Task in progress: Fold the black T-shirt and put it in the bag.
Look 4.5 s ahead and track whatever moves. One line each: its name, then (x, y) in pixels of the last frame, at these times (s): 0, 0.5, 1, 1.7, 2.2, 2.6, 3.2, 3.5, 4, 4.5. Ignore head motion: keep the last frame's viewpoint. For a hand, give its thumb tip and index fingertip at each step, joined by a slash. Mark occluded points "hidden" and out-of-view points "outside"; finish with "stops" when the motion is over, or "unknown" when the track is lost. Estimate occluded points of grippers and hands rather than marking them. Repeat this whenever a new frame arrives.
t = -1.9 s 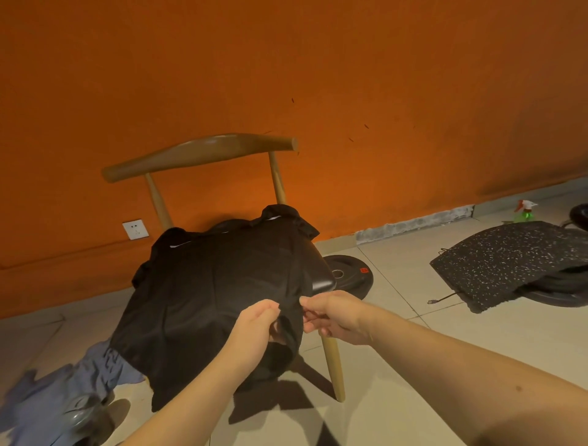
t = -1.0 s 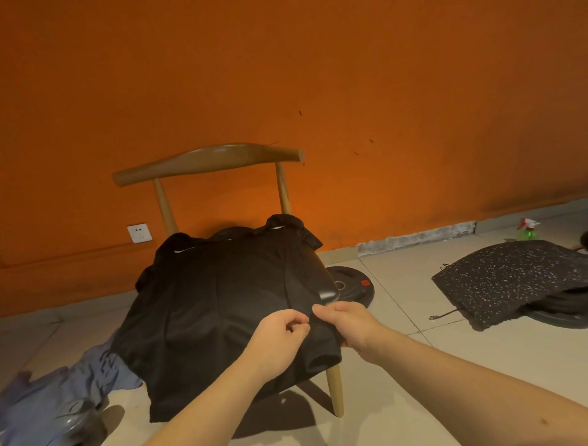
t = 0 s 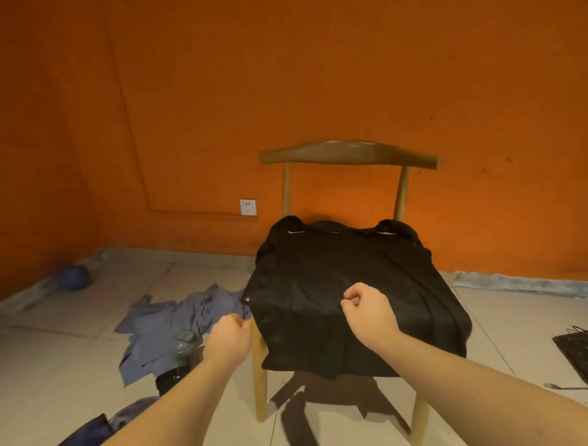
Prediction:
black T-shirt: (347, 285) (341, 281) (342, 287) (343, 288) (338, 284) (335, 284) (340, 294) (340, 277) (328, 280) (322, 278)
left hand: (245, 320)/(242, 329) (278, 319)/(266, 319) (253, 309)/(254, 325) (260, 308)/(264, 316) (262, 301)/(254, 310) (255, 289)/(251, 304) (222, 338)/(221, 347) (233, 276)/(231, 287) (262, 236)/(260, 254) (245, 223)/(245, 217)
right hand: (344, 299)/(343, 296) (312, 290)/(325, 278) (283, 282)/(283, 286) (265, 302)/(272, 299) (266, 289)/(271, 290) (277, 262)/(278, 268) (334, 292)/(333, 282) (314, 263)/(314, 259) (274, 221)/(275, 219) (278, 214)/(279, 215)

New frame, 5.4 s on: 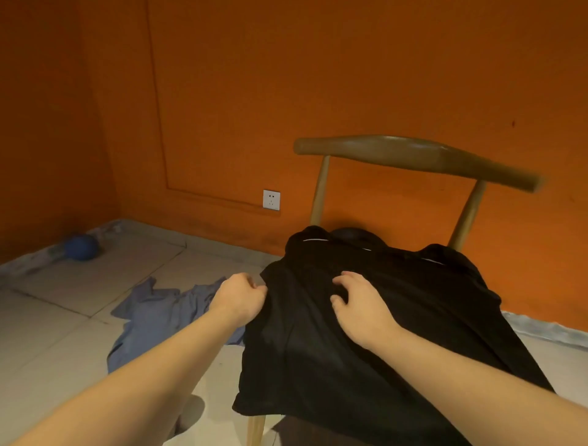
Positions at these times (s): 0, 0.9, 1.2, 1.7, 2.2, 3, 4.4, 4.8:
black T-shirt: (372, 322) (381, 335) (376, 331) (394, 343) (394, 345) (382, 312) (374, 313) (377, 322)
left hand: (262, 284)/(256, 294) (235, 313)/(229, 306) (364, 329)/(362, 315) (491, 411)/(477, 363) (470, 407)/(458, 375) (401, 273)/(406, 264) (366, 249)/(345, 240) (404, 282)/(387, 269)
right hand: (334, 293)/(334, 274) (378, 362)/(376, 323) (542, 408)/(546, 376) outside outside (474, 265)/(480, 257) (407, 261)/(420, 256) (471, 284)/(478, 282)

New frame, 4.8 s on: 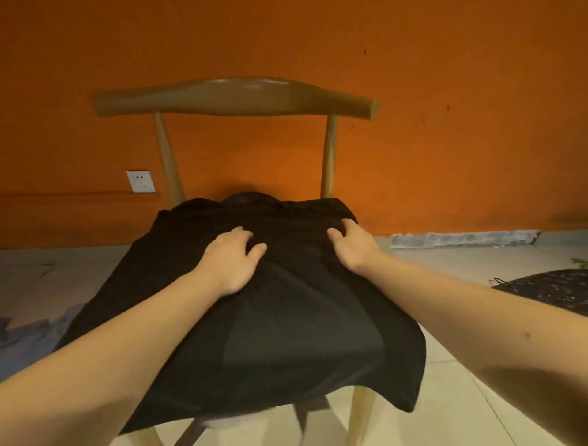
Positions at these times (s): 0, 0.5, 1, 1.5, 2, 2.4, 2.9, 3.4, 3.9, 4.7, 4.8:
black T-shirt: (257, 290) (257, 305) (275, 327) (276, 355) (268, 351) (268, 336) (257, 336) (232, 320) (228, 328) (230, 311) (234, 301)
left hand: (264, 244)/(251, 233) (305, 350)/(287, 302) (387, 412)/(361, 356) (466, 443)/(454, 433) (482, 412)/(467, 417) (493, 409)/(483, 419) (366, 407)/(386, 433) (272, 443)/(283, 429) (285, 438)/(272, 430) (265, 290)/(260, 284) (275, 263)/(269, 253)
right hand: (331, 226)/(343, 221) (400, 335)/(396, 348) (419, 378)/(420, 378) (431, 370)/(421, 363) (395, 282)/(392, 296) (382, 269)/(379, 274) (349, 246)/(325, 218) (284, 267)/(268, 248) (306, 273)/(288, 265) (360, 276)/(345, 275) (368, 258)/(357, 256)

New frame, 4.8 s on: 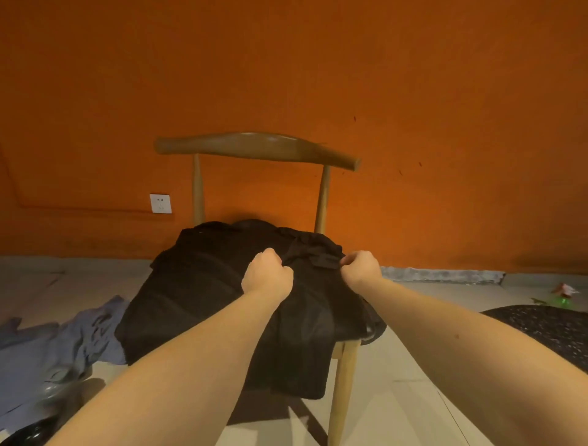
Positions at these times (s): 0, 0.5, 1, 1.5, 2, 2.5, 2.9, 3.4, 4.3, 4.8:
black T-shirt: (248, 294) (256, 287) (251, 275) (252, 273) (244, 267) (243, 265) (243, 266) (244, 271) (246, 275) (249, 279)
left hand: (282, 266)/(277, 259) (297, 231)/(290, 236) (289, 231)/(296, 221) (292, 201)/(294, 213) (266, 221)/(266, 222) (274, 220)/(270, 221) (258, 228)/(271, 211) (260, 220)/(258, 219) (242, 238)/(233, 238) (254, 231)/(252, 225)
right hand: (348, 270)/(341, 268) (331, 241)/(337, 248) (325, 218)/(326, 225) (312, 201)/(313, 210) (301, 207)/(297, 208) (293, 222)/(285, 222) (289, 228)/(279, 226) (292, 219)/(292, 214) (267, 230)/(266, 224) (264, 236)/(266, 224)

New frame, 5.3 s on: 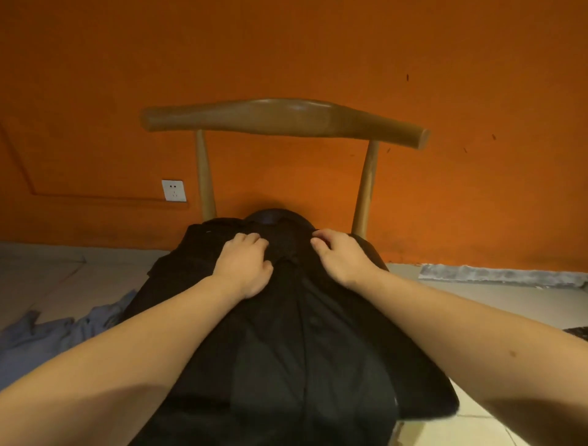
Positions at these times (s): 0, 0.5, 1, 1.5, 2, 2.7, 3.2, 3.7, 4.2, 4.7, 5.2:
black T-shirt: (262, 308) (251, 353) (253, 355) (250, 368) (244, 364) (227, 353) (226, 364) (246, 363) (282, 347) (281, 343) (273, 339)
left hand: (270, 258)/(267, 242) (311, 368)/(286, 402) (303, 389)/(299, 413) (290, 425)/(277, 434) (180, 435)/(175, 445) (95, 423)/(84, 444) outside outside/(136, 421) outside/(249, 415) (204, 436)/(175, 444) (170, 437)/outside
right hand: (314, 235)/(314, 231) (378, 391)/(374, 403) (360, 443)/(379, 435) outside outside (112, 317)/(114, 313) (121, 310)/(129, 306) (180, 270)/(187, 261) (264, 280)/(266, 282) (252, 297)/(266, 292) (257, 276)/(266, 271)

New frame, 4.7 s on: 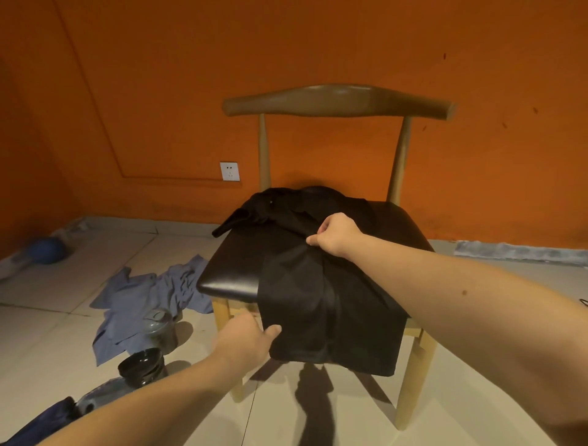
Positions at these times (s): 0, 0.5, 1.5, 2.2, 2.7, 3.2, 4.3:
black T-shirt: (329, 271) (324, 268) (314, 241) (330, 245) (327, 241) (328, 240) (335, 268)
left hand: (278, 323)/(258, 330) (258, 317)/(251, 329) (251, 168)/(249, 158) (288, 205)/(283, 205) (288, 182)/(280, 190) (289, 185)/(288, 188) (319, 291)/(324, 273)
right hand: (307, 237)/(317, 236) (311, 221)/(318, 219) (264, 189)/(260, 187) (343, 189)/(350, 197) (322, 184)/(329, 180) (332, 181)/(335, 183) (381, 288)/(377, 281)

